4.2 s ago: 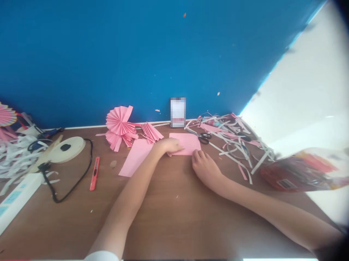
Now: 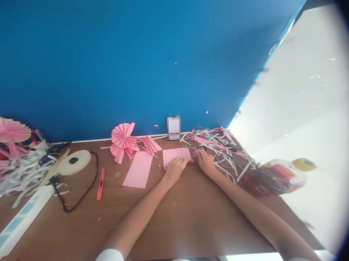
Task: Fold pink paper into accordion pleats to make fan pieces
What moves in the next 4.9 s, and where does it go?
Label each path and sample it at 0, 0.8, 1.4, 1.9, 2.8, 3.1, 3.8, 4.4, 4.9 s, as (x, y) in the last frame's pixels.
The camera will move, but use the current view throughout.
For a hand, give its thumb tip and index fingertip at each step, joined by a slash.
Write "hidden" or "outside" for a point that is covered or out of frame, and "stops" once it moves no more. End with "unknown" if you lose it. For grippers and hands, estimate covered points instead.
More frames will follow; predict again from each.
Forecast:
left hand: (185, 163)/(186, 162) (180, 160)/(180, 156) (181, 158)/(179, 161) (180, 156)/(178, 161) (179, 161)/(182, 160) (179, 165)/(180, 165) (175, 161)/(176, 162) (179, 165)/(178, 162) (177, 163)/(178, 161)
right hand: (197, 153)/(194, 153) (193, 155)/(190, 152) (193, 156)/(190, 151) (192, 157)/(188, 154) (190, 163)/(187, 157) (190, 163)/(190, 164) (195, 160)/(188, 160) stops

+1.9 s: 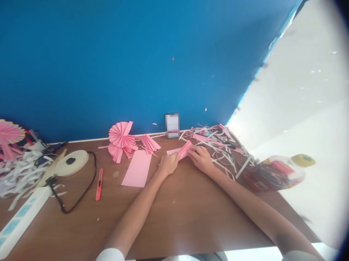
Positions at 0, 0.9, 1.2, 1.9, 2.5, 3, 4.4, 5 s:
left hand: (179, 154)/(178, 160) (179, 160)/(182, 158) (179, 164)/(180, 163) (175, 159)/(175, 160) (178, 164)/(178, 160) (177, 162)/(178, 159) (173, 157)/(176, 156) (174, 159)/(176, 158)
right hand: (192, 155)/(187, 152) (189, 162)/(186, 155) (189, 161)/(190, 162) (195, 158)/(187, 159) (194, 159)/(189, 159) (193, 160)/(187, 159) (191, 162)/(180, 157) (186, 163)/(179, 158)

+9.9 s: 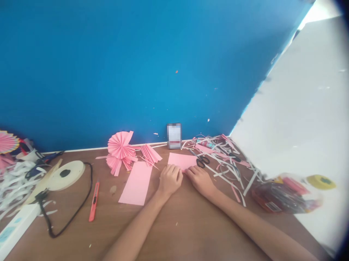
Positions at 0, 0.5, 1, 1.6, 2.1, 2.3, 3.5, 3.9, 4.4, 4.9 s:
partly pleated pink paper sheet: (183, 161) (182, 158) (173, 156) (181, 165) (181, 162) stops
left hand: (180, 172)/(180, 173) (182, 171)/(182, 166) (172, 169)/(178, 159) (180, 173)/(184, 170) (178, 170)/(180, 168) (177, 171)/(180, 171) (179, 173)/(180, 173) (180, 171)/(182, 170) (178, 169)/(179, 168) (178, 168)/(180, 168)
right hand: (189, 174)/(187, 173) (189, 177)/(183, 172) (195, 174)/(188, 171) (191, 176)/(184, 172) (192, 171)/(187, 168) (192, 173)/(186, 169) (191, 172)/(189, 174) (192, 171)/(188, 170) (193, 168)/(190, 167) (189, 171)/(187, 166)

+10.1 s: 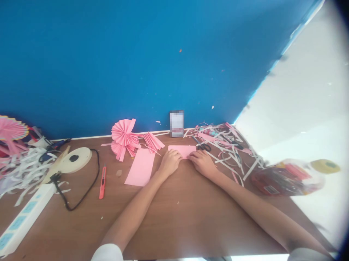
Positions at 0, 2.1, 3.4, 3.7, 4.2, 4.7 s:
right hand: (193, 159)/(188, 158) (195, 166)/(193, 163) (196, 166)/(193, 163) (197, 165)/(193, 161) (197, 164)/(195, 162) (197, 161)/(196, 161)

